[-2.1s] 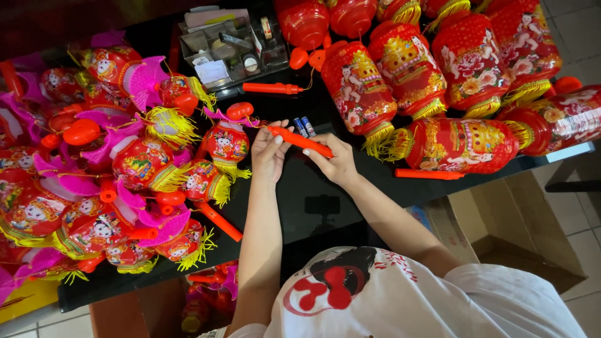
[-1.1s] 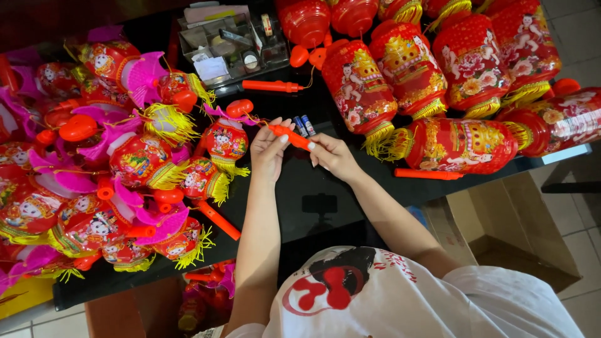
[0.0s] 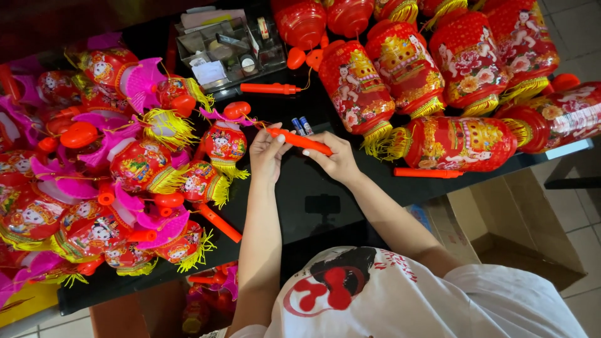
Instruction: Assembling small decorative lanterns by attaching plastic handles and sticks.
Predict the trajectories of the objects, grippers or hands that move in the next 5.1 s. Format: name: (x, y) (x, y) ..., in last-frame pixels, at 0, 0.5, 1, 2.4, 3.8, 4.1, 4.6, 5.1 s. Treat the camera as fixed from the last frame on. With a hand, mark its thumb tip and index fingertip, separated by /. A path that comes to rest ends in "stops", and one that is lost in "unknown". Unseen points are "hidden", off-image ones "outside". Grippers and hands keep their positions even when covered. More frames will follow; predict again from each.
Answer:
small red lantern with pink roof and stick handle: (224, 143) (224, 143) (224, 143) (224, 145) (305, 191) (286, 168) (281, 149) (282, 150)
left hand: (284, 137)/(279, 123) (287, 140)/(282, 121) (290, 140)/(283, 121) (292, 145)/(285, 127) (311, 230)/(281, 159) (288, 181)/(276, 155) (276, 158)/(276, 142) (274, 157)/(277, 142)
right hand: (303, 149)/(304, 139) (314, 140)/(308, 146) (311, 141)/(308, 151) (304, 152)/(303, 138) (351, 151)/(334, 139) (336, 128)/(320, 132) (321, 130)/(301, 130) (318, 133)/(304, 134)

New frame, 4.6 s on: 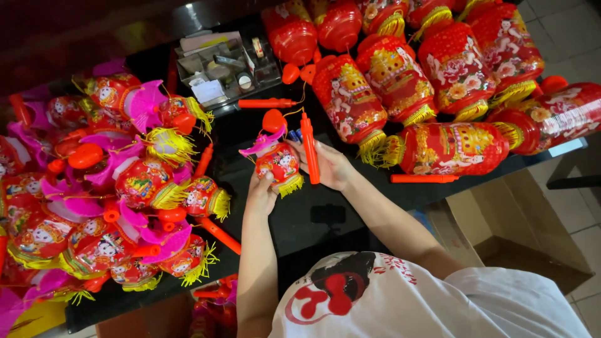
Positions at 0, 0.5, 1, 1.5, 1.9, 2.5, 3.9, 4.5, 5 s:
small red lantern with pink roof and stick handle: (277, 161) (278, 162) (289, 182) (301, 196) (295, 197) (279, 160) (283, 179) (277, 166) (278, 184)
left hand: (272, 170)/(272, 154) (271, 169)/(273, 154) (297, 209)/(284, 171) (308, 221)/(293, 186) (290, 216)/(285, 176) (279, 169)/(264, 152) (295, 203)/(274, 170) (272, 183)/(270, 160) (290, 209)/(260, 179)
right hand: (315, 141)/(295, 142) (311, 145)/(299, 146) (316, 180)/(309, 163) (323, 201)/(314, 187) (323, 190)/(310, 177) (318, 155)/(302, 145) (311, 171)/(304, 158) (320, 147)/(295, 148) (302, 174)/(290, 157)

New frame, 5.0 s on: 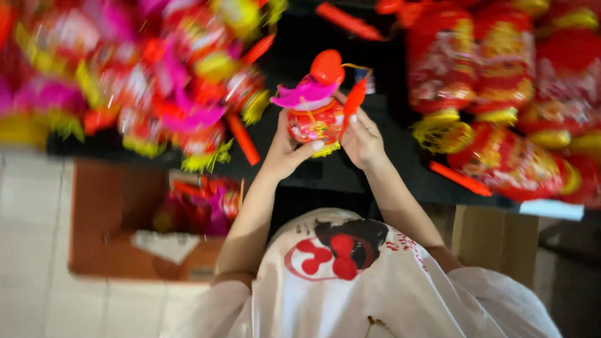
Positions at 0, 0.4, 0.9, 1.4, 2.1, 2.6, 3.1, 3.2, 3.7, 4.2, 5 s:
small red lantern with pink roof and stick handle: (315, 119) (208, 182) (198, 221) (220, 206) stops
small red lantern with pink roof and stick handle: hidden hidden hidden hidden hidden hidden hidden outside (342, 102) (342, 137) (333, 113)
left hand: (323, 148)/(303, 104) (226, 206)/(179, 179) (197, 221)/(202, 231) (181, 202)/(146, 199) unknown
right hand: (349, 116)/(343, 95) (240, 166)/(228, 147) (215, 233)/(200, 208) (227, 228)/(212, 218) (343, 96)/(307, 85) (344, 102)/(306, 91) (367, 110)/(364, 64) (359, 132)/(399, 64) (377, 123)/(389, 98) (381, 99)/(387, 76) (356, 120)/(358, 85)

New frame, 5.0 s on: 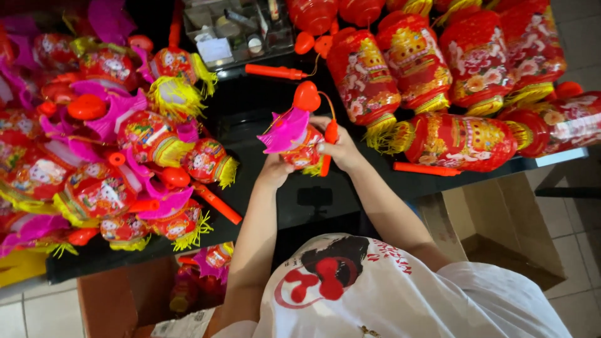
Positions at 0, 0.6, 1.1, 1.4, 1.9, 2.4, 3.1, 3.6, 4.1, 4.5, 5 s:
small red lantern with pink roof and stick handle: (299, 145) (290, 131) (297, 133) (307, 136) (301, 154) (301, 147) (302, 129) (302, 128) (300, 146) (305, 142) (314, 134)
left hand: (298, 164)/(296, 131) (297, 153)/(274, 122) (298, 151)/(273, 117) (300, 162)/(275, 114) (287, 128)/(287, 126) (247, 121)/(243, 118) (298, 147)/(284, 142) (287, 146)/(279, 139) (272, 133)/(268, 107) (286, 130)/(287, 127) (294, 139)/(293, 134)
right hand: (312, 151)/(306, 118) (316, 137)/(310, 117) (309, 152)/(310, 121) (317, 162)/(313, 141) (314, 172)/(310, 156) (316, 167)/(316, 152) (312, 146)/(314, 134) (311, 144)/(313, 129) (320, 158)/(316, 142) (324, 151)/(319, 139) (326, 146)/(322, 127)

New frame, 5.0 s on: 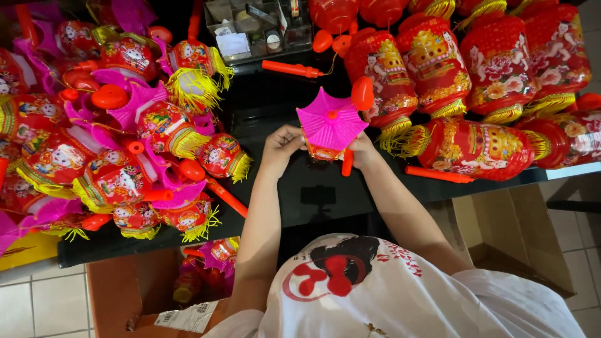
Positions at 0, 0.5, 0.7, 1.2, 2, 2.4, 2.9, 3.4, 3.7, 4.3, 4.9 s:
small red lantern with pink roof and stick handle: (328, 134) (331, 132) (319, 127) (317, 129) (325, 119) (304, 115) (316, 123) (304, 119) (304, 118) (310, 124) (320, 123)
left hand: (307, 138)/(307, 133) (309, 145)/(303, 114) (321, 157)/(303, 112) (328, 156)/(308, 122) (321, 172)/(307, 144) (324, 136)/(292, 110) (307, 142)/(302, 114) (293, 134)/(291, 109) (300, 137)/(290, 110) (323, 151)/(312, 131) (323, 153)/(325, 154)
right hand: (339, 147)/(335, 127) (338, 145)/(338, 123) (332, 144)/(333, 123) (324, 151)/(327, 134) (332, 142)/(335, 118) (323, 146)/(328, 106) (341, 124)/(339, 118) (331, 130)/(333, 117) (327, 136)/(332, 114) (324, 142)/(331, 114) (329, 144)/(334, 113)

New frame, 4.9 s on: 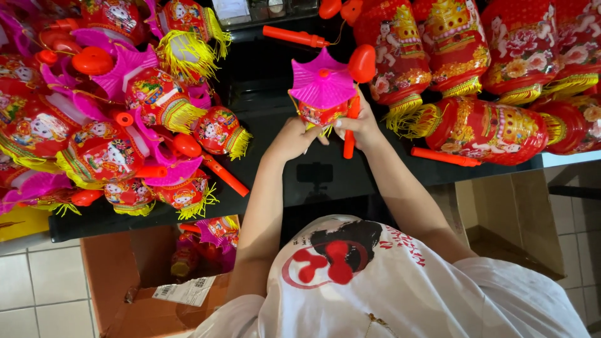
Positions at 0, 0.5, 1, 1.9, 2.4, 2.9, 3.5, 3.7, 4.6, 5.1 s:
small red lantern with pink roof and stick handle: (322, 98) (328, 94) (293, 95) (294, 100) (309, 135) (296, 136) (287, 117) (296, 109) (308, 106) (283, 110)
left hand: (324, 130)/(326, 132) (318, 132)/(300, 110) (306, 103)/(285, 83) (304, 112)/(286, 88) (299, 162)/(305, 138) (309, 164)/(275, 117) (262, 117)/(284, 109) (280, 113)/(285, 99) (295, 108)/(298, 99) (297, 109)/(264, 101)
right hand: (330, 122)/(337, 87) (333, 120)/(344, 85) (336, 112)/(336, 80) (346, 99)/(334, 83) (342, 162)/(338, 142) (339, 137)/(344, 120) (332, 123)/(325, 110) (318, 145)/(315, 121) (334, 161)/(308, 150) (347, 106)/(326, 109)

